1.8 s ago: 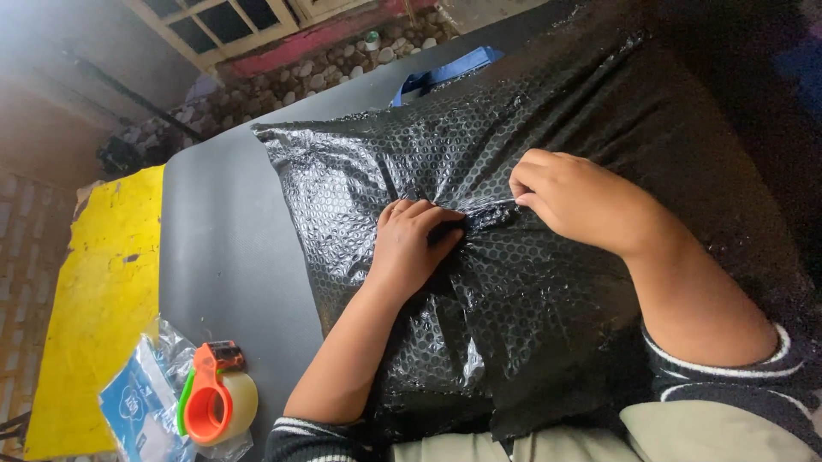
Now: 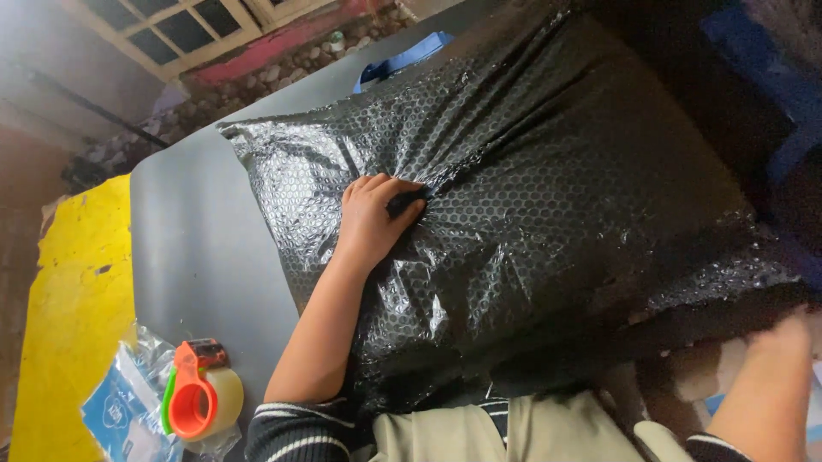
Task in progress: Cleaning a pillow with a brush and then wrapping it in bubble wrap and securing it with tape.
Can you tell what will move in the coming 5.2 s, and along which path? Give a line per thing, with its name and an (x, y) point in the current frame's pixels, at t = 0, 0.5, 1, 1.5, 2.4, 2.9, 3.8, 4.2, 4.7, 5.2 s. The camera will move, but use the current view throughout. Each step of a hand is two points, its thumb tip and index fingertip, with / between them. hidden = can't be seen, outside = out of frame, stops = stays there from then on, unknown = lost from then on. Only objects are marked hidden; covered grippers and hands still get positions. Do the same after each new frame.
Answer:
black bubble wrap sheet: (495, 212) (482, 216) (492, 231) (488, 215) (471, 229) (458, 210) (481, 229) (478, 230) (468, 229) (464, 216)
left hand: (423, 204)/(417, 188) (426, 208)/(418, 188) (365, 205)/(356, 135) (330, 321)/(309, 220) (425, 215)/(386, 159) (405, 229)/(387, 172) (433, 206)/(423, 158) (428, 211)/(420, 166) (430, 213)/(421, 166) (429, 218)/(419, 167)

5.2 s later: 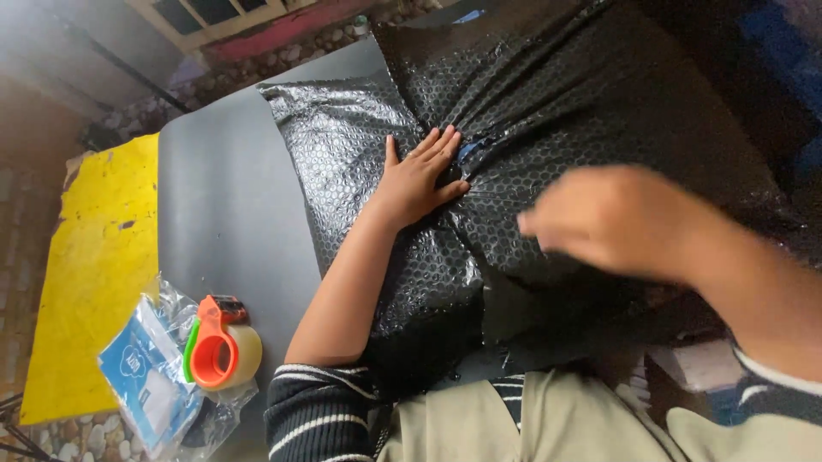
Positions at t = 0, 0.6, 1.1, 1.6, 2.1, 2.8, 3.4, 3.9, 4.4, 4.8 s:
black bubble wrap sheet: (501, 186) (502, 181) (511, 185) (517, 187) (516, 187) (520, 190) (530, 185) stops
orange and green tape dispenser: (221, 344) (221, 344) (221, 344) (221, 344) (221, 344) (221, 344) (221, 344) (220, 344) (401, 272) (459, 247)
left hand: (467, 184)/(461, 134) (466, 187)/(458, 136) (391, 116)/(398, 111) (427, 246)/(394, 160) (445, 207)/(430, 148) (426, 180)/(406, 130) (262, 313)/(182, 272) (247, 355)/(175, 353) (410, 347)/(355, 262) (473, 315)/(419, 225)
right hand: (543, 240)/(524, 228) (472, 154)/(476, 142) (472, 153)/(474, 148) (471, 154)/(473, 147) (470, 149)/(469, 147) (459, 154)/(455, 145) (498, 104)/(485, 112) (589, 254)/(562, 195) (559, 259)/(555, 226) (497, 215)/(530, 173)

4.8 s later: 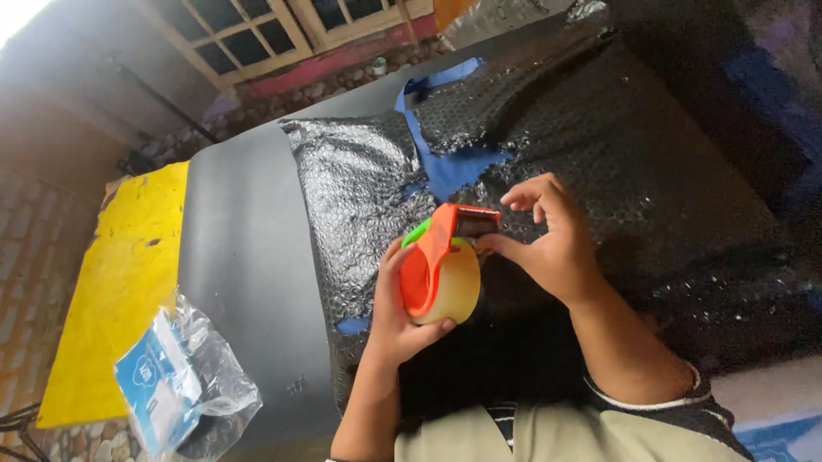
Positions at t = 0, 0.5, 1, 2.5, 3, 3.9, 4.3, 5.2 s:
black bubble wrap sheet: (539, 212) (539, 212) (539, 212) (539, 212) (539, 212) (505, 215) stops
orange and green tape dispenser: (444, 266) (438, 270) (438, 272) (234, 436) (251, 324) (249, 316) stops
strip of clear tape: hidden hidden (486, 282) (521, 311) (554, 184) (469, 108) (467, 102) (448, 130)
left hand: (455, 330)/(409, 245) (461, 339)/(434, 297) (464, 334)/(435, 310) (290, 404)/(287, 421) (294, 340)/(265, 341) (436, 223)/(417, 173) (440, 218)/(429, 171) (453, 209)/(436, 157)
right hand: (478, 237)/(507, 199) (479, 238)/(483, 247) (482, 284)/(501, 287) (543, 288)/(569, 292) (594, 189)/(594, 152) (485, 165)/(475, 93) (476, 158)/(486, 76) (462, 187)/(453, 114)

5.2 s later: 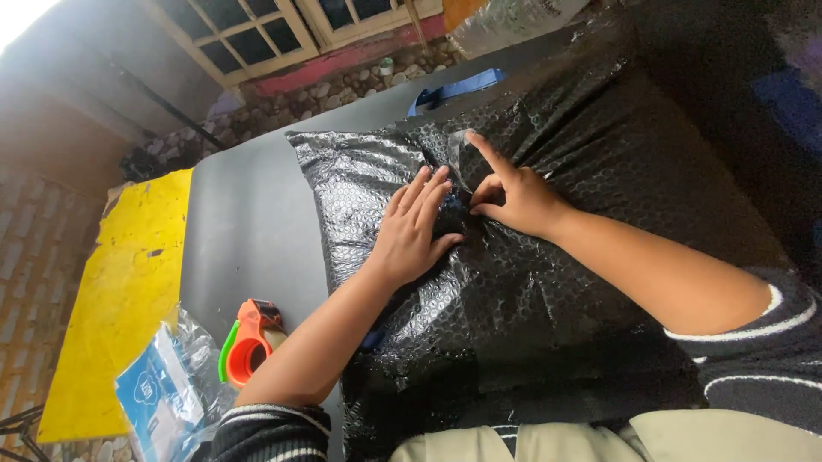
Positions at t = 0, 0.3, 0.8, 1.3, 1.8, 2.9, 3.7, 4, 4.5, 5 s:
black bubble wrap sheet: (520, 250) (521, 248) (518, 249) (515, 254) (506, 256) (501, 258) (508, 254) (513, 252) (534, 257) (546, 250)
strip of clear tape: (461, 151) (460, 156) (468, 145) (474, 167) (489, 180) (468, 203) (466, 205) (466, 205) hidden hidden
left hand: (467, 237)/(449, 183) (469, 243)/(449, 181) (454, 228)/(446, 209) (450, 233)/(446, 212) (449, 231)/(445, 212) (449, 232)/(443, 216) (449, 233)/(444, 217) (446, 231)/(443, 202) (435, 262)/(422, 208) (286, 363)/(226, 327)
right hand: (475, 212)/(468, 136) (477, 213)/(465, 136) (477, 212)/(478, 125) (487, 195)/(488, 146) (482, 179)/(521, 175) (452, 209)/(523, 167) (459, 287)/(460, 209) (456, 288)/(460, 211) (457, 287)/(460, 209) (461, 288)/(464, 199)

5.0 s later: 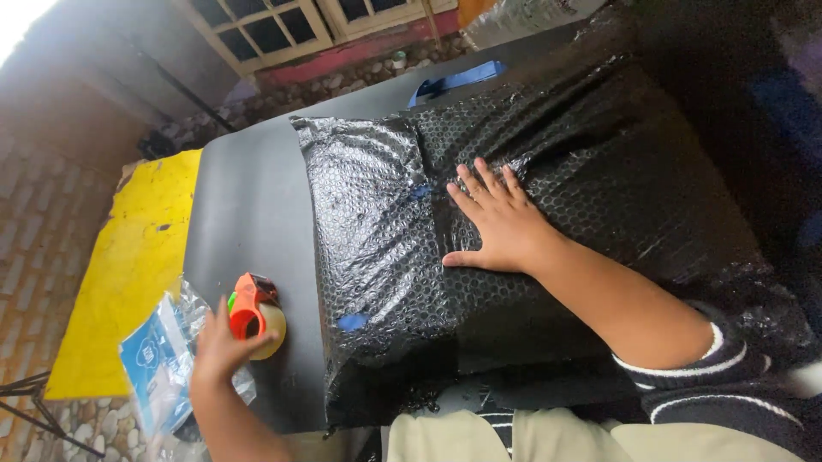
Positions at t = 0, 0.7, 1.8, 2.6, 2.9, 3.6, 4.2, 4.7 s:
orange and green tape dispenser: (254, 316) (237, 289) (447, 235) (442, 234) (449, 242) (459, 262) (450, 278) (226, 304)
strip of clear tape: hidden hidden hidden hidden (476, 219) (535, 194) (483, 198) (506, 169)
left hand: (277, 332)/(223, 295) (263, 318)/(202, 300) (472, 288)/(447, 261) (467, 288)/(447, 284) (481, 299)/(447, 290) (473, 315)/(441, 309) (467, 314)/(444, 293) (237, 314)/(230, 291)
right hand: (443, 267)/(452, 184) (445, 254)/(443, 181) (468, 199)/(475, 187) (480, 205)/(492, 212) (486, 220)/(504, 220) (537, 163)/(570, 152) (489, 182)/(509, 180) (528, 150)/(539, 151)

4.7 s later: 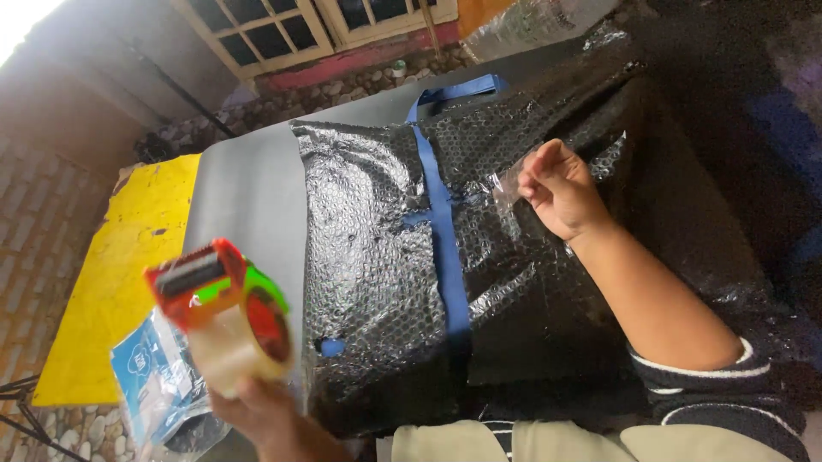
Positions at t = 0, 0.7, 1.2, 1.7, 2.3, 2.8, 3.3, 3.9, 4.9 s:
black bubble wrap sheet: (520, 244) (520, 244) (484, 253) (477, 250) (482, 251) (478, 245) (475, 248) (485, 262) (486, 269)
orange and green tape dispenser: (226, 317) (228, 348) stops
strip of clear tape: (510, 184) (501, 133) (502, 103) (480, 138) (503, 119) (523, 114) (467, 139) (463, 144) (451, 186)
left hand: (236, 327)/(230, 303) (295, 321)/(263, 285) (429, 278)/(415, 220) (434, 285)/(428, 222) (477, 286)/(486, 271) (434, 245)/(424, 196) (436, 245)/(437, 205) (447, 261)/(459, 221) (450, 261)/(458, 220)
right hand: (531, 165)/(543, 166) (485, 206)/(510, 134) (485, 172)/(520, 103) (475, 195)/(492, 136) (476, 186)/(515, 124) (482, 173)/(532, 112) (461, 213)/(476, 141) (462, 215)/(471, 142) (462, 185)/(465, 178)

